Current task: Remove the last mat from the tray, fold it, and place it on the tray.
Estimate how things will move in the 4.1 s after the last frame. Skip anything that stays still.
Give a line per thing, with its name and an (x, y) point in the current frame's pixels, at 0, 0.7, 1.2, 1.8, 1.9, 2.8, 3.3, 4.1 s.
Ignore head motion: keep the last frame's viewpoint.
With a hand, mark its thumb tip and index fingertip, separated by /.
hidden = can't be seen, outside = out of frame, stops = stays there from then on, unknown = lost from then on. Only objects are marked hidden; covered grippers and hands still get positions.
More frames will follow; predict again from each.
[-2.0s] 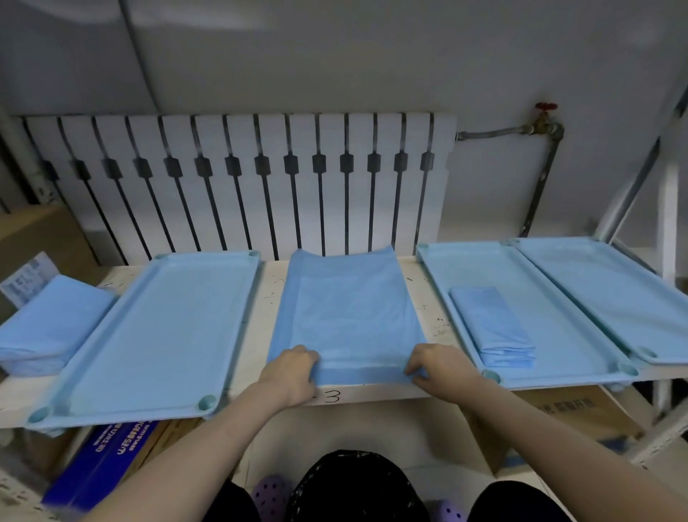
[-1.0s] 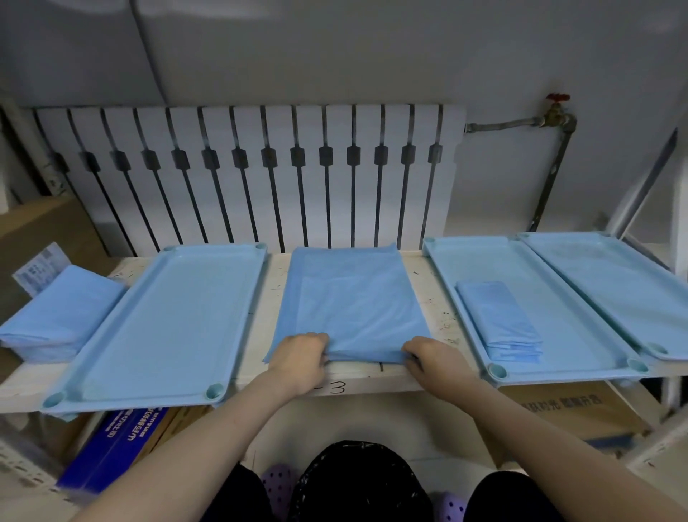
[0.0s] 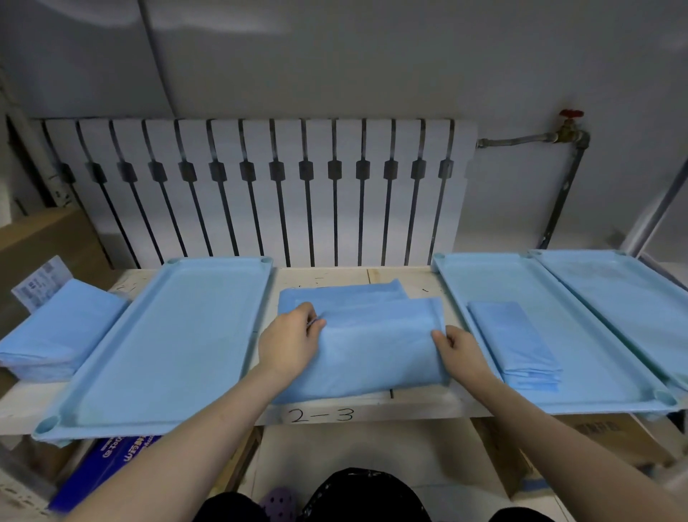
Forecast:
light blue mat: (363, 342) (350, 334) (351, 335) (348, 337) (349, 338) (361, 340) stops
left hand: (317, 314)/(309, 322) (342, 380)/(344, 359) (343, 381)/(328, 380) (317, 369)/(307, 345) (311, 369)/(312, 349) (317, 379)/(328, 379) (308, 345)/(317, 344) (331, 299)/(335, 294)
right hand: (435, 332)/(450, 348) (425, 329)/(431, 344) (419, 330)/(429, 324) (418, 352)/(424, 331) (416, 361)/(412, 343) (406, 394)/(411, 371) (427, 351)/(456, 362) (431, 330)/(429, 340)

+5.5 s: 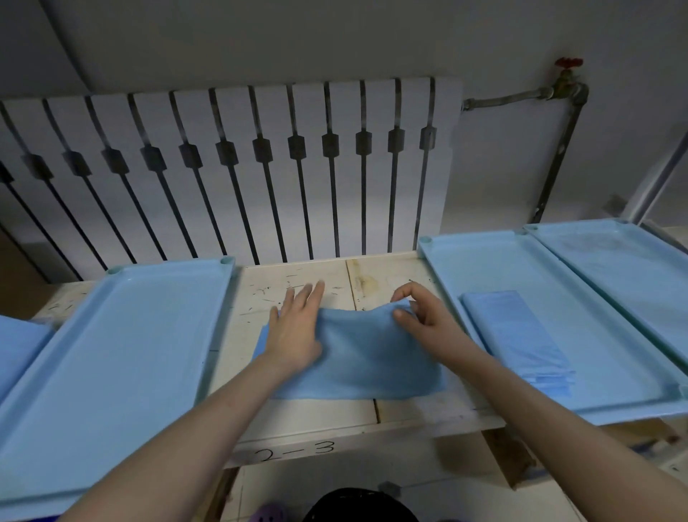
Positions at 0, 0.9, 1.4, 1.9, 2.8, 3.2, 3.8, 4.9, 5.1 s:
light blue mat: (353, 355) (348, 360) (343, 363) (328, 402) (330, 259) (336, 336) (343, 357) (333, 353) (335, 355)
left hand: (306, 337)/(318, 281) (328, 361)/(314, 331) (300, 377)/(313, 384) (318, 342)/(326, 299) (271, 185)/(281, 201) (313, 379)/(317, 373) (312, 396)/(305, 412) (319, 371)/(312, 342) (287, 373)/(285, 344)
right hand: (394, 310)/(394, 310) (398, 354)/(410, 330) (414, 363)/(421, 363) (365, 305)/(368, 274) (378, 203)/(367, 192) (396, 361)/(374, 355) (392, 398)/(387, 395) (361, 367)/(370, 334) (387, 364)/(391, 334)

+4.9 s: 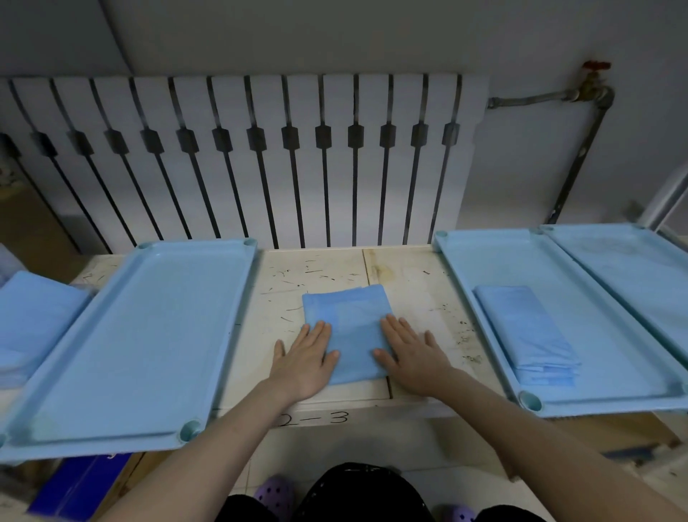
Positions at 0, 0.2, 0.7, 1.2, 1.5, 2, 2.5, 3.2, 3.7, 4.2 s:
light blue mat: (348, 334) (350, 335) (352, 332) (357, 337) (354, 335) (352, 339) (365, 338) (361, 358) (360, 360) (367, 322)
left hand: (335, 348)/(328, 322) (304, 349)/(303, 322) (345, 386)/(335, 339) (319, 347)/(322, 338) (328, 339)/(312, 335) (335, 336)/(315, 334) (351, 333)/(356, 318) (345, 320)/(340, 317) (346, 314)/(337, 304) (355, 316)/(355, 296)
right hand: (375, 348)/(384, 318) (400, 347)/(404, 320) (398, 346)/(392, 347) (384, 341)/(383, 328) (391, 322)/(399, 330) (388, 335)/(386, 316) (399, 334)/(389, 299) (397, 335)/(395, 342) (377, 332)/(380, 335) (405, 329)/(404, 338)

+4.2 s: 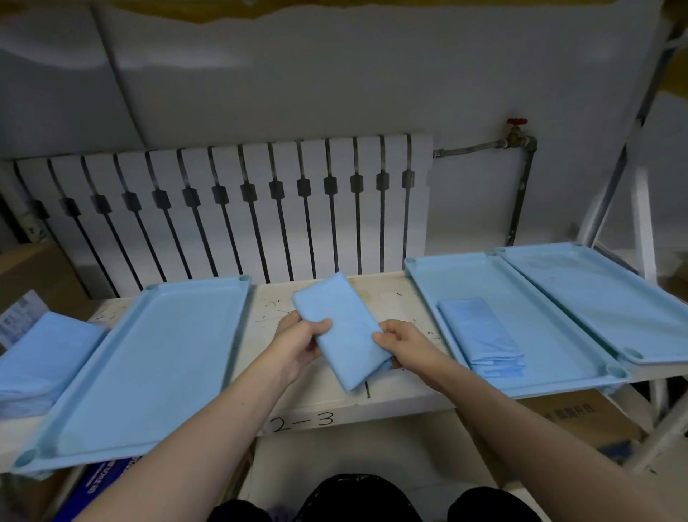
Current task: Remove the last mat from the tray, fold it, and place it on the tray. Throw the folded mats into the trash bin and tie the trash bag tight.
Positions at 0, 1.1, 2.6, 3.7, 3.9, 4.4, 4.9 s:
light blue mat: (342, 329) (476, 325) (335, 398) outside outside outside outside
stack of folded blue mats: (482, 337) (491, 360) (372, 397) outside hidden hidden hidden
black drawstring trash bag: (355, 500) (355, 500) (355, 500) outside outside outside outside
left hand: (331, 325)/(331, 309) (469, 363)/(470, 344) (316, 353)/(327, 352) outside outside/(297, 517) outside/(307, 517) outside/(311, 509)
right hand: (373, 333)/(372, 340) (476, 329)/(506, 339) (360, 440)/(347, 423) (384, 517)/(385, 479) outside/(374, 521) outside (397, 489)/(401, 509)

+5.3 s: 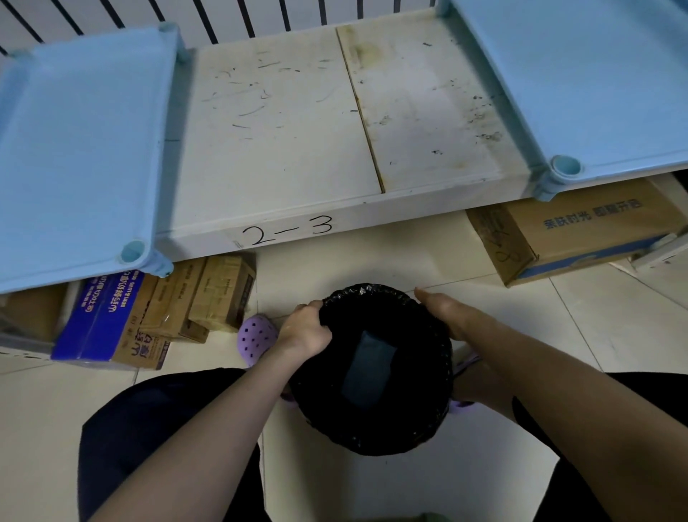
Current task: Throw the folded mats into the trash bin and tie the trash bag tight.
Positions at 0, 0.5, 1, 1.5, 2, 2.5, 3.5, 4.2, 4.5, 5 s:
black drawstring trash bag: (371, 369) (376, 369) (373, 378) (374, 378) (379, 370) (386, 363) (361, 374) (362, 381) (369, 390) (389, 429)
left hand: (321, 326)/(322, 302) (355, 305)/(361, 269) (297, 325)/(299, 316) (335, 332)/(318, 317) (311, 369)/(311, 384) (314, 409)/(357, 366) (360, 352)/(351, 377) (374, 356)/(374, 355) (386, 363)/(390, 344) (416, 338)/(424, 366)
right hand: (411, 289)/(403, 312) (394, 291)/(391, 294) (405, 310)/(403, 311) (421, 331)/(431, 293) (460, 362)/(470, 372) (453, 380)/(453, 380) (408, 317)/(408, 296) (393, 331)/(387, 329) (403, 331)/(396, 330) (467, 268)/(462, 267)

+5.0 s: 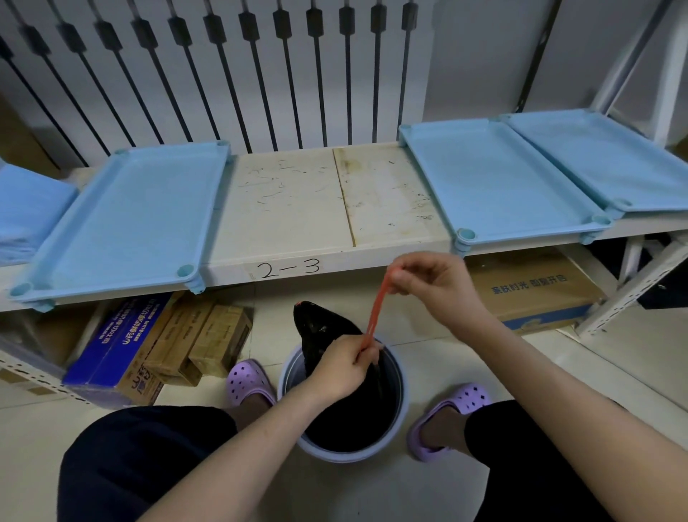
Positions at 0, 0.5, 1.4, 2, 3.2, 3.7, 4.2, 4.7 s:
black drawstring trash bag: (344, 382) (341, 397) (339, 392) (343, 393) (336, 395) (341, 394) (337, 395) (349, 394)
left hand: (373, 346)/(377, 363) (350, 366)/(342, 361) (275, 373)/(271, 376) (291, 355)/(290, 361) (292, 239)/(300, 243) (284, 248)/(289, 245) (314, 256)/(319, 261) (288, 250)/(292, 245)
right hand: (392, 278)/(387, 275) (448, 288)/(443, 286) (388, 363)/(395, 365) (358, 361)/(359, 338) (338, 363)/(343, 361) (365, 314)/(374, 339) (358, 302)/(356, 297) (333, 325)/(338, 338)

